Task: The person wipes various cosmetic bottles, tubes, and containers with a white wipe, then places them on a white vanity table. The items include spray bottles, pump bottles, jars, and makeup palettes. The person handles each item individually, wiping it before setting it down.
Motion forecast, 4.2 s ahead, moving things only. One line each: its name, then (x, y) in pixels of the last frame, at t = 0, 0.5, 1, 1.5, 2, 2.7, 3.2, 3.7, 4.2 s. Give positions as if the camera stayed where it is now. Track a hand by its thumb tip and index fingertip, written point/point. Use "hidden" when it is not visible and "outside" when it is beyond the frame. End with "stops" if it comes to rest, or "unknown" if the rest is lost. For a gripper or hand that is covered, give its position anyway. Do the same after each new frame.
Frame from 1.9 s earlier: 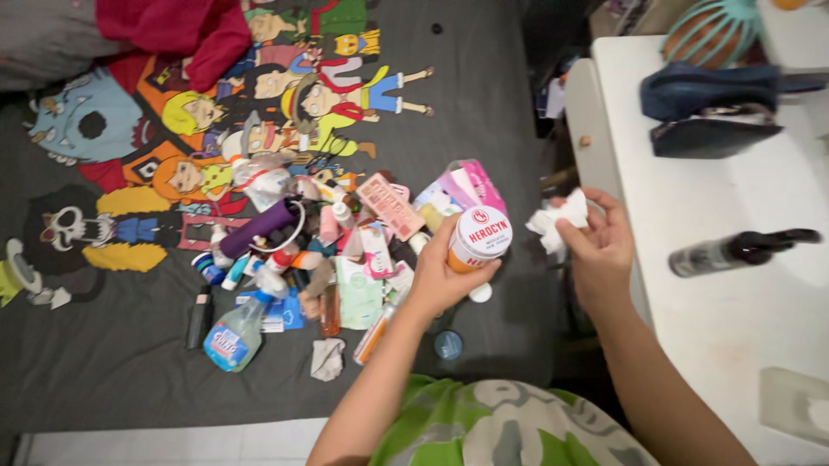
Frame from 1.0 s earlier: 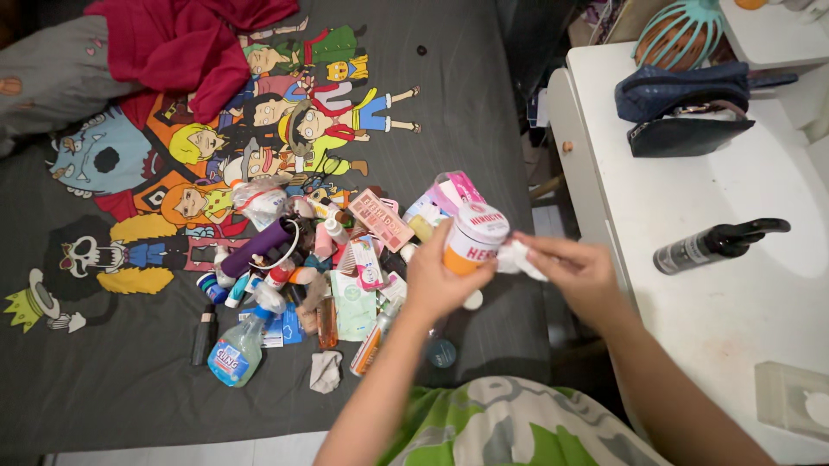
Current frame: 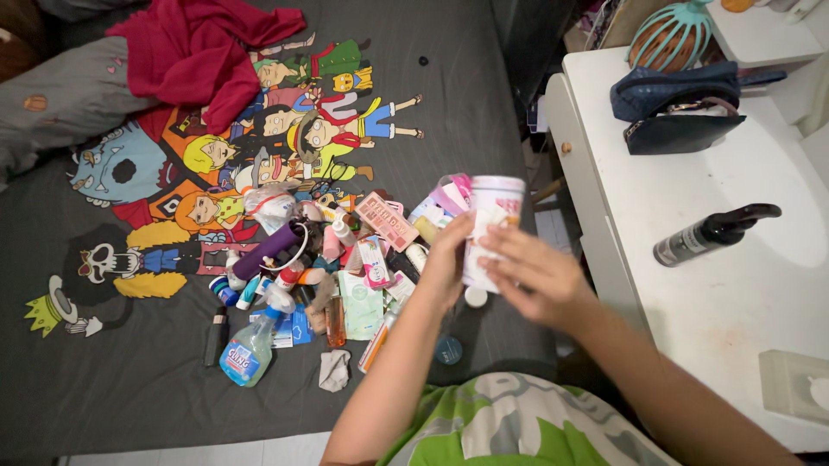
white and orange Herocyn powder tin: (492, 230) (490, 235) (510, 253) (501, 260) (499, 258) (466, 242) (462, 237) (567, 191) (705, 134)
white wipe: (486, 239) (465, 247) (488, 235) (486, 215) (490, 227) (495, 242) (504, 238) (631, 190) (767, 134)
left hand: (468, 217)/(490, 211) (463, 220)/(504, 217) (432, 214)/(509, 216) (448, 214)/(510, 219) (463, 209)/(518, 225) (443, 222)/(471, 217) (443, 215)/(466, 212) (570, 167)/(536, 153) (729, 104)/(706, 60)
right hand: (492, 269)/(482, 256) (490, 287)/(461, 264) (501, 280)/(475, 265) (502, 256)/(483, 241) (506, 270)/(500, 262) (497, 281)/(470, 272) (509, 271)/(493, 267) (590, 203)/(602, 181) (714, 148)/(729, 106)

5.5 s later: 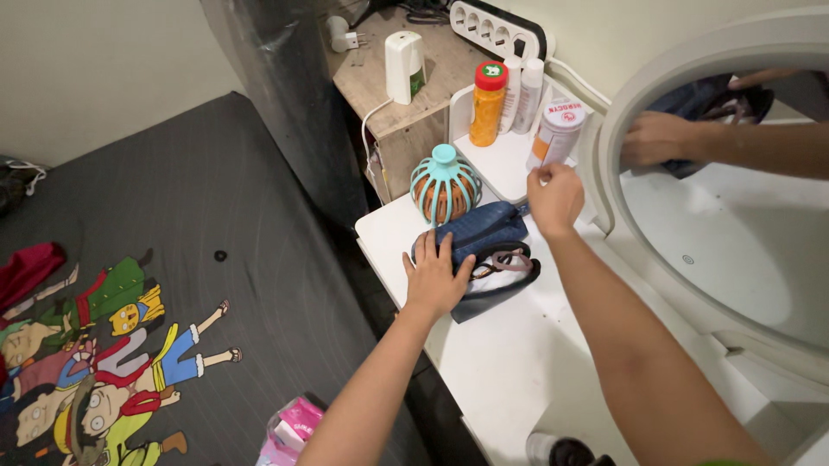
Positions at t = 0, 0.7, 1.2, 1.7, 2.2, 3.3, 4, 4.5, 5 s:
white and orange Herocyn powder tin: (554, 137) (547, 120) stops
white wipe: hidden hidden (407, 368) outside outside outside outside outside outside
left hand: (472, 259)/(446, 234) (473, 273)/(444, 245) (426, 384)/(384, 336) outside outside outside outside outside outside
right hand: (536, 172)/(542, 175) (506, 207)/(513, 203) (372, 353)/(375, 346) outside outside outside outside outside outside

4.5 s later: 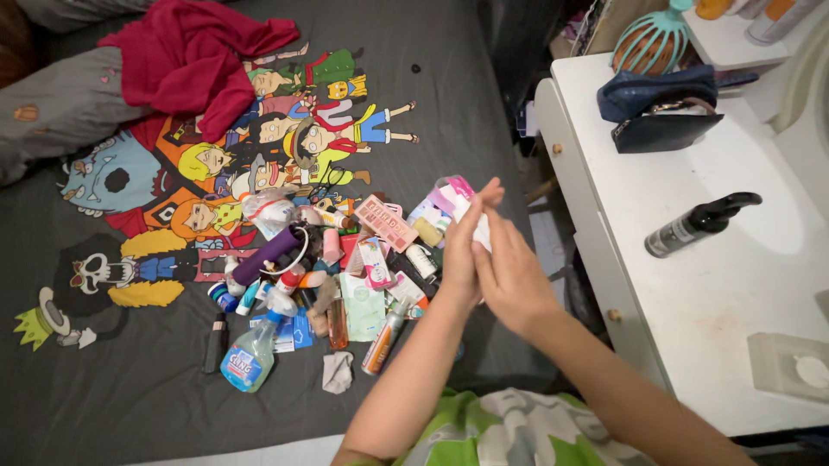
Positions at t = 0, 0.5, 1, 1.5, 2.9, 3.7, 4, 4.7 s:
white wipe: (477, 225) (535, 266) (534, 266) (578, 249) hidden hidden hidden (642, 75)
small white dropper bottle: (474, 223) (476, 234) (524, 270) (555, 252) (797, 53) (775, 3) outside outside
left hand: (472, 202)/(495, 190) (422, 190)/(476, 211) (506, 223)/(531, 267) (552, 223)/(543, 266) (693, 112)/(681, 86) (658, 85)/(653, 62) (658, 88)/(649, 69) (606, 149)/(590, 126)
right hand: (478, 247)/(483, 207) (555, 259)/(544, 231) (538, 256)/(531, 242) (584, 233)/(588, 251) (762, 69)/(768, 76) (744, 38)/(752, 32) (732, 43)/(749, 23) (634, 77)/(625, 81)

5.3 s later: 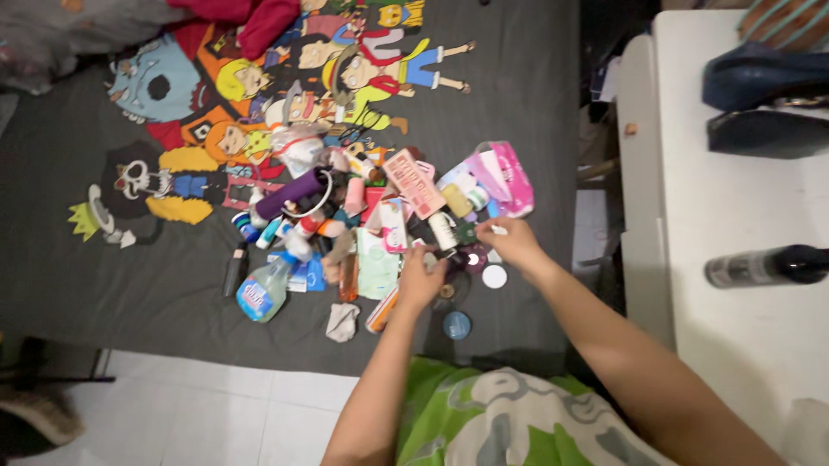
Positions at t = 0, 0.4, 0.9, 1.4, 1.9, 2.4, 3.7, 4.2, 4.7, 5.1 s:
white wipe: (499, 230) (502, 245) (510, 272) (521, 265) (525, 199) (498, 224) (536, 237) (559, 267) (543, 252) (507, 226)
small pink bottle: (354, 194) (354, 194) (361, 187) (365, 192) (449, 207) (515, 232) (511, 262) (528, 266) (516, 255) (505, 227)
left hand: (444, 261)/(432, 247) (415, 244)/(386, 232) (375, 204)/(365, 181) (367, 200)/(355, 192) (442, 222)/(438, 189) (496, 223)/(503, 202) (505, 227)/(520, 243) (514, 244)/(509, 227) (506, 227)/(505, 227) (492, 191)/(537, 200)
right hand: (480, 236)/(478, 232) (483, 247)/(482, 242) (502, 261)/(501, 257) (523, 260)/(523, 250) (528, 196)/(527, 176) (510, 234)/(505, 219) (557, 236)/(551, 223) (537, 256)/(533, 245) (552, 252)/(547, 237) (511, 252)/(504, 235)

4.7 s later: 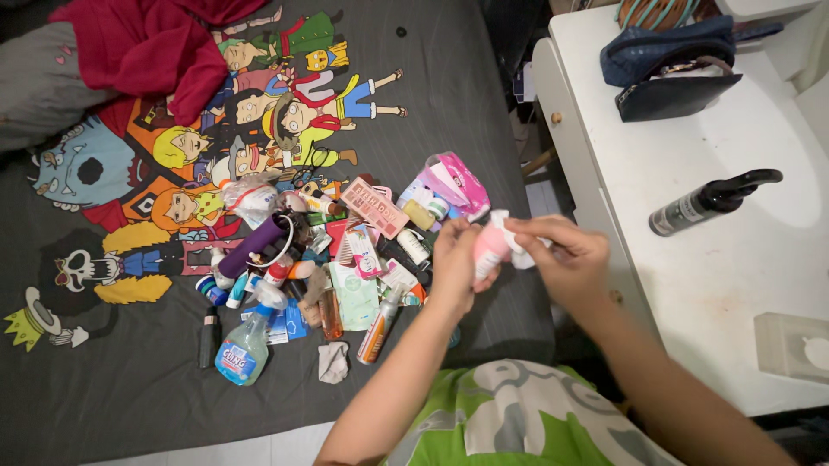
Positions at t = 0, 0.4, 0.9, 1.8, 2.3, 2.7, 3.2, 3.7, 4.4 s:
white wipe: (513, 239) (476, 221) (516, 231) (547, 216) (651, 206) (769, 131) hidden hidden (791, 23)
small pink bottle: (488, 251) (473, 227) (493, 221) (542, 239) (600, 191) (724, 121) outside outside outside
left hand: (473, 228)/(472, 228) (453, 197)/(495, 197) (466, 190)/(505, 177) (554, 247)/(528, 162) (622, 208)/(586, 146) (721, 149)/(702, 58) (742, 97)/(759, 35) (703, 71)/(681, 34) (668, 84)/(649, 45)
right hand: (521, 238)/(513, 225) (485, 244)/(475, 230) (515, 228)/(508, 216) (559, 237)/(551, 224) (659, 200)/(649, 189) (730, 130)/(732, 114) outside/(823, 48) outside (792, 25)/outside

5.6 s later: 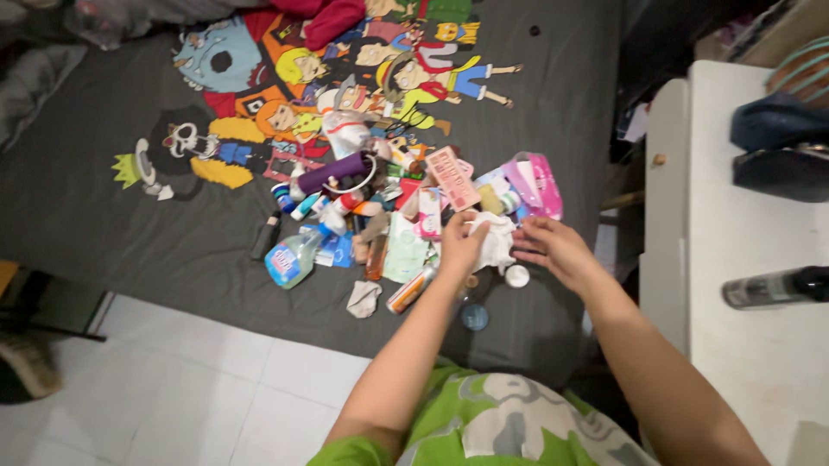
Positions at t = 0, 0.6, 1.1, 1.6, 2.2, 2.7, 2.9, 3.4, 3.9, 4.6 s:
white wipe: (492, 239) (487, 264) (478, 271) (460, 283) (424, 222) (453, 245) (453, 244) (449, 227) (385, 146) (415, 113)
purple cup with makeup brushes and white hoop: (333, 172) (333, 172) (333, 172) (333, 172) (333, 172) (365, 170) (364, 166) (330, 138) (347, 145) (386, 194)
left hand: (486, 225)/(479, 219) (478, 259)/(475, 239) (452, 251)/(457, 243) (413, 269)/(427, 279) (340, 192)/(339, 191) (349, 194)/(355, 173) (348, 190)/(354, 168) (343, 173)/(337, 137) (373, 180)/(365, 128) (428, 212)/(396, 141)
right hand: (531, 226)/(523, 224) (515, 257)/(510, 240) (491, 287)/(481, 266) (505, 256)/(485, 265) (441, 226)/(441, 218) (466, 252)/(471, 248) (466, 253)/(468, 251) (462, 240)/(463, 235) (389, 163)/(398, 135) (399, 203)/(389, 158)

